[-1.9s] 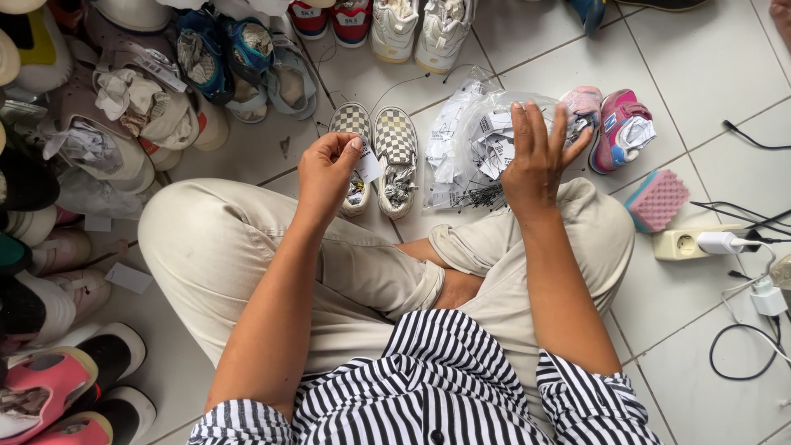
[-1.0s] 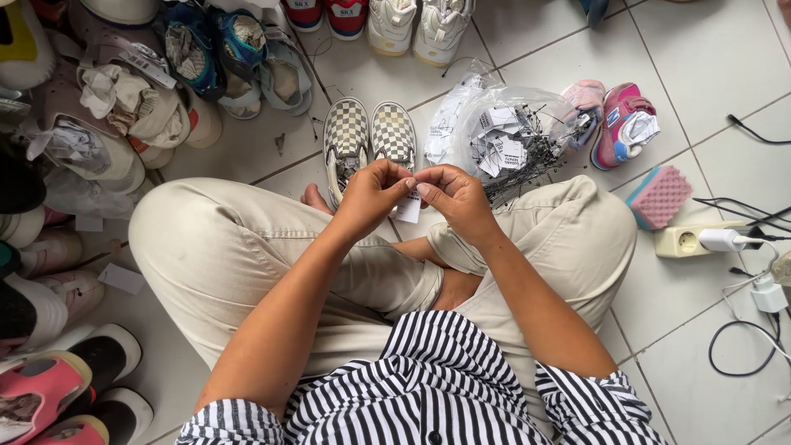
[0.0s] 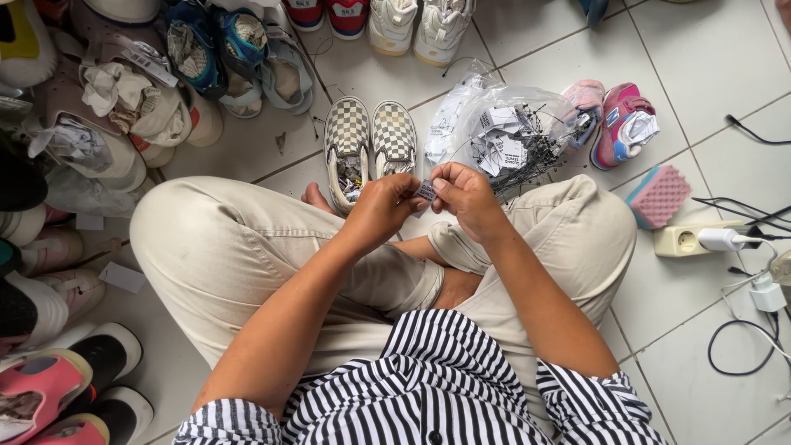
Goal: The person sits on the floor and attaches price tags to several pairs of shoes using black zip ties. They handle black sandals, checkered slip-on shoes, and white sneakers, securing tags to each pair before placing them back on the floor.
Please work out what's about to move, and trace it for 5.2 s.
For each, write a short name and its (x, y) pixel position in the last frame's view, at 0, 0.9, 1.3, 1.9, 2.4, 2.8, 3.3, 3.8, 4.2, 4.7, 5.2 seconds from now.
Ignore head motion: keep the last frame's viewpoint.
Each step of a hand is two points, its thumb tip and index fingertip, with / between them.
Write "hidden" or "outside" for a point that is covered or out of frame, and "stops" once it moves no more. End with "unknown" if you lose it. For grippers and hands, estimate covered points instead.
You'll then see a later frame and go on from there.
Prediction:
white paper price tag: (425, 193) (418, 205) (420, 205) (425, 204) (434, 201) (442, 170) (443, 189) (444, 167) (430, 176) (471, 171) (477, 160)
black zip tie: hidden hidden hidden (419, 185) (419, 181) (420, 155) (423, 161) (416, 150) (414, 157) (475, 141) (473, 138)
left hand: (422, 204)/(419, 196) (411, 175)/(415, 194) (412, 178)/(421, 189) (429, 189)/(430, 191) (392, 178)/(402, 177) (370, 165)/(384, 152) (389, 176)/(398, 155) (383, 159)/(386, 144) (386, 163)/(387, 145) (403, 187)/(412, 176) (400, 185)/(404, 178)
right hand: (435, 181)/(431, 178) (430, 183)/(426, 181) (431, 182)/(427, 179) (433, 181)/(429, 176) (443, 178)/(438, 170) (461, 163)/(455, 165) (454, 166)/(449, 166) (466, 152)/(451, 148) (438, 159)/(440, 146) (478, 155)/(480, 144) (479, 152)/(483, 137)

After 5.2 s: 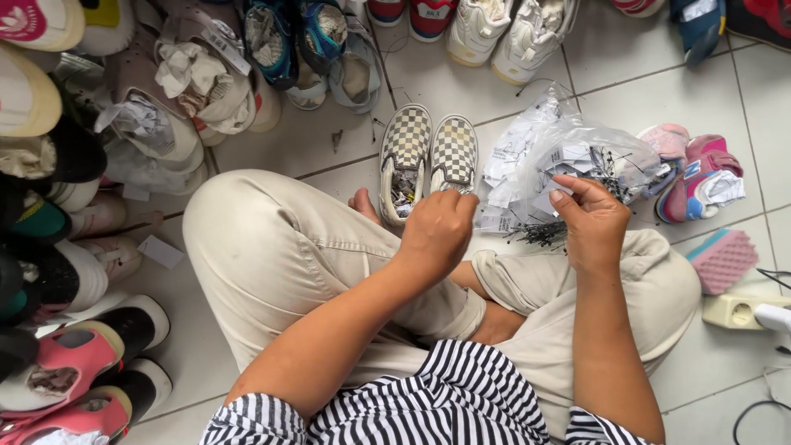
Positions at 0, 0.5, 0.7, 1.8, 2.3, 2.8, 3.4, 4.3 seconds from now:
white paper price tag: (548, 198) (554, 198) (543, 204) (495, 222) hidden hidden hidden (564, 194)
black zip tie: (548, 174) (549, 169) (544, 171) (481, 208) (470, 210) (495, 175) (506, 173) (583, 162)
checkered slip-on shoe: (454, 163) (454, 163) (454, 163) (454, 163) (454, 163) (454, 163) (461, 171) (508, 168)
left hand: (461, 211)/(467, 205) (453, 208)/(459, 206) (443, 201)/(450, 202) (472, 208)/(483, 191) (451, 187)/(451, 170) (433, 182)/(443, 174) (438, 194)/(452, 153) (473, 166)/(490, 140)
right hand: (552, 191)/(559, 175) (555, 191)/(557, 174) (551, 200)/(554, 173) (497, 219)/(492, 211) (477, 216)/(477, 212) (495, 189)/(491, 182) (513, 179)/(513, 175) (588, 169)/(592, 165)

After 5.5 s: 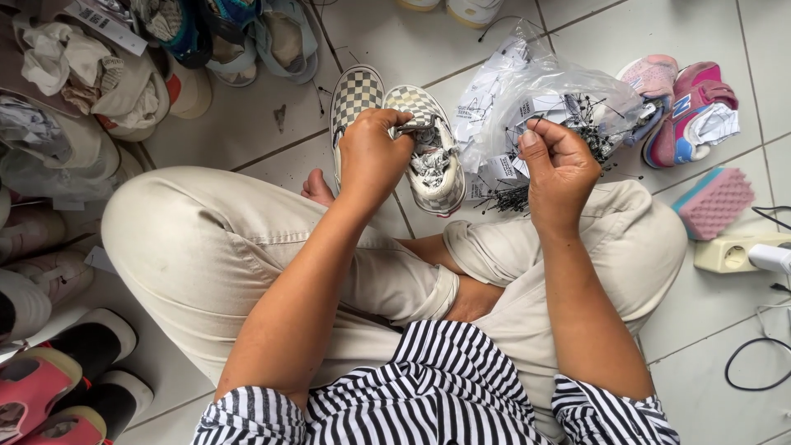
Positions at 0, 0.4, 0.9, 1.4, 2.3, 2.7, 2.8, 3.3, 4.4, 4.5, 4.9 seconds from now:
black zip tie: (525, 126) hidden hidden hidden hidden hidden hidden hidden (500, 143) (499, 144) hidden
checkered slip-on shoe: (425, 148) (435, 170) (429, 155) (410, 150) (410, 181) stops
checkered slip-on shoe: (353, 111) (353, 111) (353, 111) (353, 111) (356, 131) (359, 128) (361, 128) (358, 130) (388, 119) (392, 120) (410, 143)
left hand: (400, 135)/(407, 119) (412, 149)/(418, 136) (406, 138)/(412, 125) (409, 160)/(412, 132) (333, 132)/(336, 146) (334, 136)/(342, 136) (338, 137)/(345, 139) (330, 153)/(330, 150) (382, 178)/(344, 137) (387, 180)/(349, 139) (401, 199)/(370, 156)
right hand: (528, 131)/(531, 124) (503, 151)/(496, 151) (491, 155)/(481, 155) (472, 152)/(467, 151) (466, 156)/(461, 153) (469, 151)/(464, 148) (468, 151)/(463, 148) (466, 156)/(462, 152) (511, 148)/(508, 144) (512, 148)/(507, 144) (502, 156)/(496, 156)

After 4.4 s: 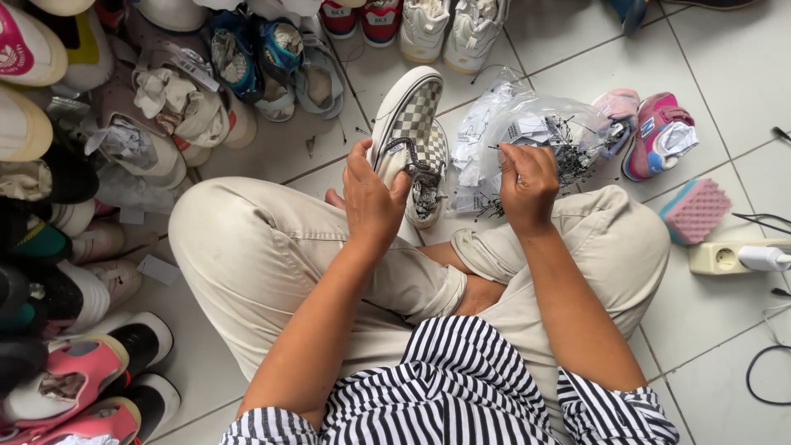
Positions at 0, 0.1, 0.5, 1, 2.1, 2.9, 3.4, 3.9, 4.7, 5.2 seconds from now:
white paper price tag: hidden hidden hidden (483, 201) (484, 223) hidden hidden (489, 222) hidden hidden
black zip tie: (494, 147) (494, 149) hidden hidden (474, 168) (475, 175) (476, 176) (474, 176) (450, 186) (466, 181)
checkered slip-on shoe: (428, 179) (428, 179) (428, 179) (428, 179) (428, 179) (464, 153) (469, 155) (462, 160) (437, 171) (434, 185)
checkered slip-on shoe: (403, 131) (406, 131) (423, 141) (463, 166) (354, 150) stops
left hand: (399, 181)/(368, 148) (403, 182)/(373, 148) (416, 190)/(390, 153) (437, 202)/(425, 165) (402, 182)/(423, 146) (425, 163)/(448, 142) (430, 165)/(451, 145) (427, 167)/(447, 147) (419, 192)/(431, 173) (441, 188)/(446, 179)
right hand: (503, 151)/(501, 147) (504, 151)/(500, 148) (496, 154)/(491, 155) (488, 174)/(486, 180) (482, 178)/(480, 171) (489, 186)/(484, 179) (488, 187)/(485, 179) (479, 186)/(478, 180) (460, 192)/(454, 188) (475, 190)/(471, 186)

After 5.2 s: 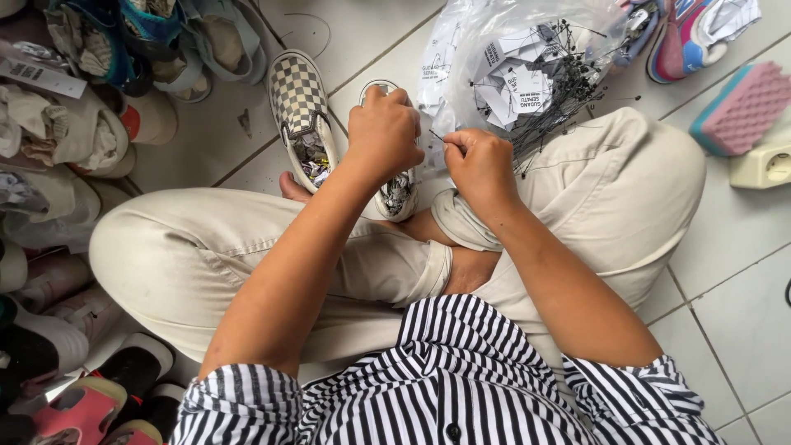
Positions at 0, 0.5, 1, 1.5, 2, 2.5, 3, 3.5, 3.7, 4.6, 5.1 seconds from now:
white paper price tag: hidden hidden hidden (431, 195) (430, 199) (430, 199) (430, 198) (429, 196) (418, 193) (414, 174) (411, 161)
black zip tie: (438, 136) (409, 147) (408, 158) (404, 153) (404, 157) (403, 156) (403, 155) (401, 155) (397, 155) (396, 144) (405, 122)
checkered slip-on shoe: (391, 161) (377, 167) stops
left hand: (409, 150)/(413, 137) (388, 135)/(388, 128) (393, 134)/(390, 129) (393, 132)/(389, 128) (393, 132)/(389, 128) (396, 131)/(391, 128) (396, 132)/(392, 128) (397, 133)/(392, 129) (397, 134)/(390, 129) (382, 136)/(379, 128) (409, 125)/(408, 126)
right hand: (450, 145)/(444, 141) (423, 154)/(418, 150) (426, 167)/(416, 162) (418, 165)/(411, 159) (416, 169)/(411, 164) (413, 167)/(411, 165) (415, 169)/(410, 165) (411, 166)/(408, 163) (402, 162)/(402, 160) (404, 146)/(397, 140) (416, 127)/(414, 115)

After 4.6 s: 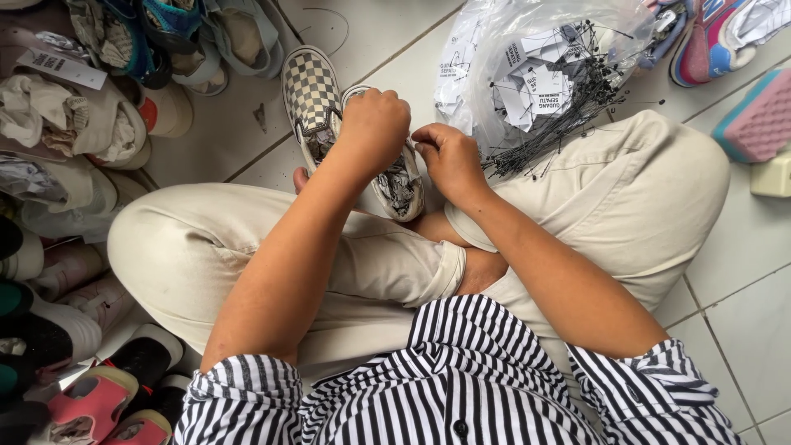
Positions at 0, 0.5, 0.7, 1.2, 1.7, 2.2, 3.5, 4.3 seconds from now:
black zip tie: (412, 140) (423, 117) (424, 119) (423, 122) (422, 124) (422, 125) (419, 126) (413, 131)
left hand: (397, 131)/(394, 123) (426, 121)/(425, 122) (419, 122)/(420, 116) (416, 127)/(418, 109) (416, 128)/(418, 108) (415, 126)/(419, 108) (421, 133)/(417, 114) (422, 126)/(419, 124)
right hand: (420, 142)/(412, 135) (433, 123)/(432, 111) (434, 122)/(432, 116) (433, 123)/(434, 114) (434, 121)/(431, 119) (431, 123)/(429, 118) (431, 126)/(424, 128) (418, 154)/(419, 143)

